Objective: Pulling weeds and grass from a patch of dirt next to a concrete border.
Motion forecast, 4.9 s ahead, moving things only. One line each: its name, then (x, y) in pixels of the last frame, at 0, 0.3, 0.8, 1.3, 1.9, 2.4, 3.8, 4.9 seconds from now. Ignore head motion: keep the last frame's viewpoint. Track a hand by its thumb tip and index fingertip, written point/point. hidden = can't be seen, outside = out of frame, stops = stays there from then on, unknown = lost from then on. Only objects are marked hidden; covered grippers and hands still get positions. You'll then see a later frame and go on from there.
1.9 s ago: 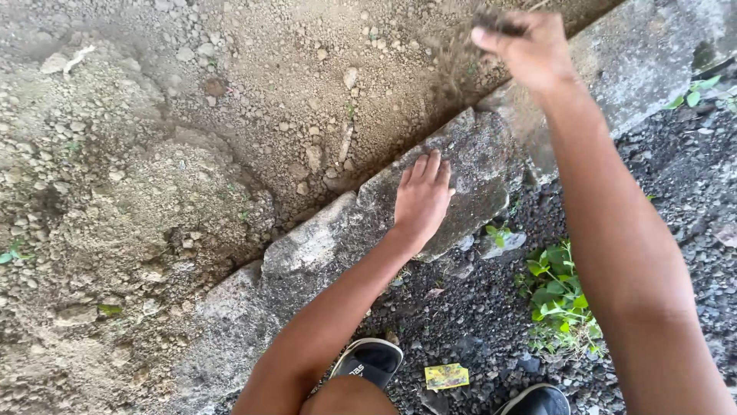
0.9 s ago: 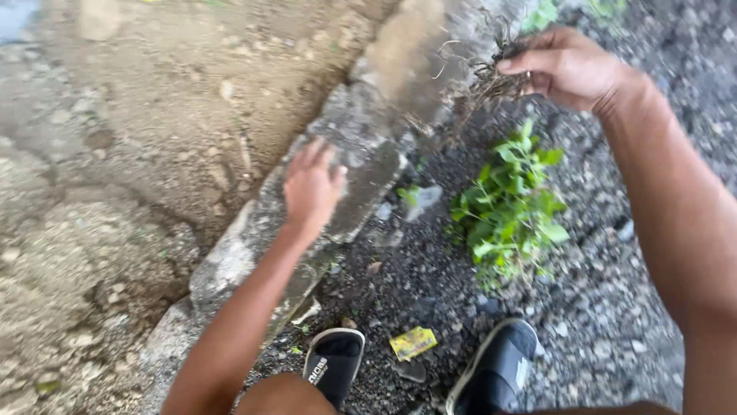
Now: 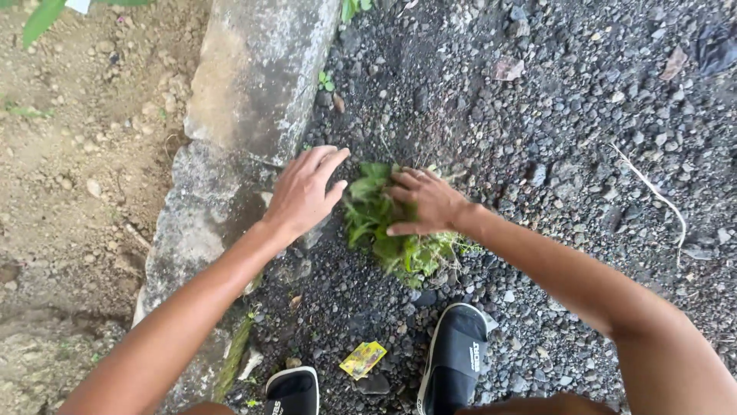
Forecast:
clump of dry roots: (401, 184) outside stops
left hand: (344, 183)/(343, 149) (343, 148)/(340, 114) outside unknown
right hand: (387, 233)/(383, 187) (399, 185)/(399, 137) outside unknown

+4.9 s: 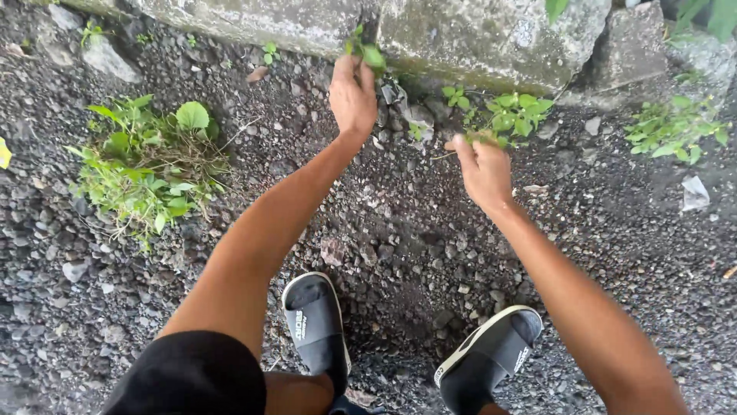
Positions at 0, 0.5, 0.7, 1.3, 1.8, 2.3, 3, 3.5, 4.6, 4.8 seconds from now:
small broad-leaved weed sprig: (365, 52) (383, 122) (396, 119) (365, 71) (200, 75) (239, 63) (494, 121) (521, 138) (533, 199) (531, 194)
bunch of leafy green weeds: (484, 136) (458, 81) (459, 83) (465, 108) (414, 120) (408, 146) (556, 116) (605, 173) (648, 200) (614, 208)
left hand: (365, 63)/(363, 67) (386, 133)/(383, 134) (408, 135)/(395, 123) (373, 87)/(377, 91) (266, 80)/(238, 75) (283, 65)/(283, 72) (473, 139)/(467, 115) (484, 149)/(485, 133) (517, 211)/(512, 198) (518, 207)/(510, 190)
right hand: (457, 137)/(451, 144) (437, 88)/(457, 100) (454, 88)/(463, 101) (453, 119)/(446, 124) (402, 126)/(408, 124) (397, 154)/(400, 154) (533, 116)/(546, 112) (589, 174)/(585, 166) (628, 207)/(634, 219) (601, 209)/(587, 213)

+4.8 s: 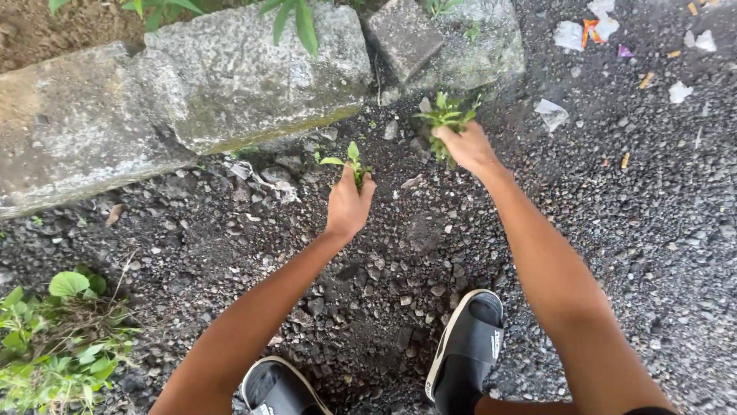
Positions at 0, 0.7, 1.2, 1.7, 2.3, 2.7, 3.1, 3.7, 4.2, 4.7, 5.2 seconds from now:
small broad-leaved weed sprig: (351, 163) (334, 158) (263, 165) (105, 319) outside stops
bunch of leafy green weeds: (447, 119) (363, 140) (270, 161) (108, 315) outside stops
left hand: (367, 176)/(356, 167) (355, 169)/(357, 172) (276, 177)/(283, 178) (114, 336)/(93, 335) outside outside outside outside (69, 0)/outside (131, 25)/outside (109, 20)/outside
right hand: (440, 126)/(439, 136) (362, 167)/(370, 173) (282, 216)/(273, 202) (196, 290)/(196, 283) (77, 293)/(82, 288) (38, 299)/(51, 292) (20, 297)/(39, 280) (165, 97)/(182, 83) outside outside outside

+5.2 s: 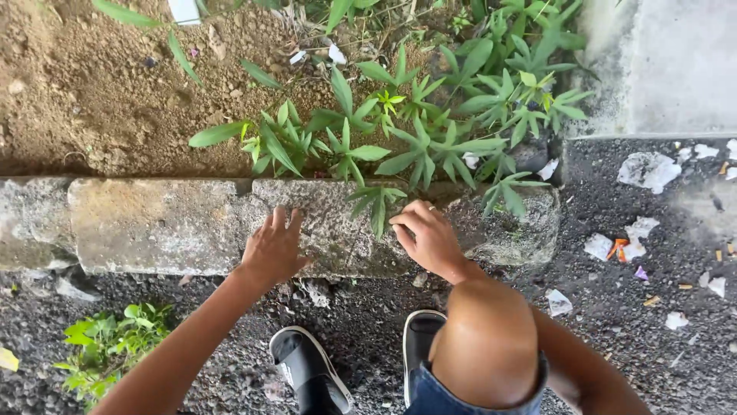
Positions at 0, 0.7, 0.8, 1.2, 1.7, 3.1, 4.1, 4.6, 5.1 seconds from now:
bundle of wilted weed stems: (397, 17) (397, 17) (397, 17) (397, 17) (397, 17) (374, 0) (359, 104) (228, 185) (130, 179)
left hand: (310, 263)/(295, 208) (308, 263)/(298, 208) (308, 263)/(297, 206) (310, 276)/(298, 210) (312, 279)/(302, 212) (281, 232)/(290, 187) (293, 207)/(278, 159) (258, 226)/(191, 133) (240, 184)/(243, 173)
right hand: (394, 228)/(395, 223) (401, 246)/(400, 220) (401, 245)/(400, 219) (398, 247)/(399, 223) (401, 249)/(401, 225) (375, 46)/(361, 12) (413, 136)/(442, 150) (253, 203)/(284, 211) (145, 178)/(178, 183)

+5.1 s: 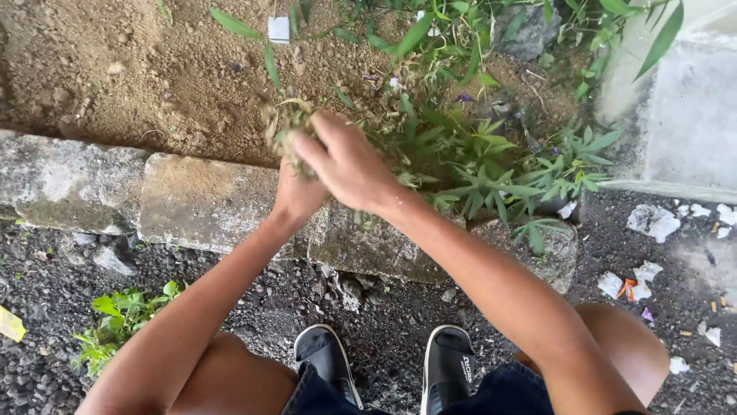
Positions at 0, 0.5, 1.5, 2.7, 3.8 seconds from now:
bundle of wilted weed stems: (305, 136) (287, 139) (219, 129) (112, 225) (126, 228)
left hand: (333, 168)/(337, 159) (306, 144)/(307, 144) (226, 134)/(250, 131) (118, 220)/(135, 212) (126, 229)/(137, 215)
right hand: (295, 141)/(310, 152) (409, 119)/(414, 96) (294, 189)/(284, 204) (278, 263)/(269, 215) (299, 273)/(277, 251)

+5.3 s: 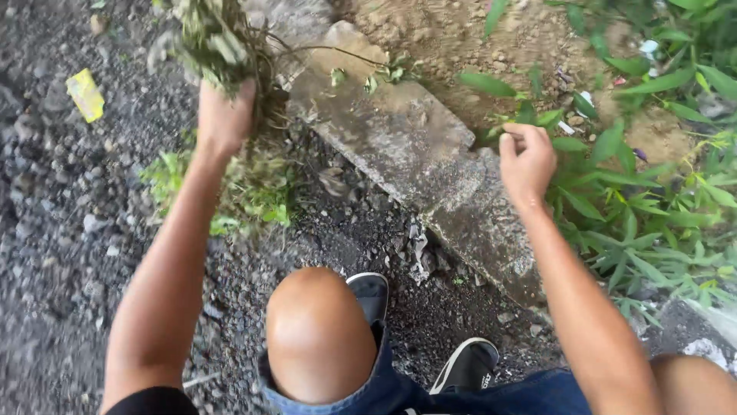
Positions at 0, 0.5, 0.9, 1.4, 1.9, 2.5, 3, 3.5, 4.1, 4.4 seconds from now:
bundle of wilted weed stems: (225, 52) (282, 168) (290, 176) stops
long-bladed grass sprig: hidden hidden hidden hidden hidden hidden outside (547, 168) (379, 288) (379, 288)
left hand: (252, 81)/(254, 70) (270, 177)/(265, 155) (283, 200)/(254, 154) (466, 193)/(458, 161) (485, 169)/(475, 181) (531, 202)/(531, 181) (604, 195)/(586, 179) (487, 165)/(477, 162) (492, 244)/(497, 215) (539, 283)/(542, 258)
right hand: (507, 135)/(508, 127) (399, 144)/(399, 138) (478, 150)/(480, 144) (518, 155)/(523, 166) (492, 216)/(492, 214) (567, 146)/(571, 137) (678, 201)/(652, 203) (525, 236)/(525, 221) (552, 280)/(557, 271) (575, 327)/(575, 326)

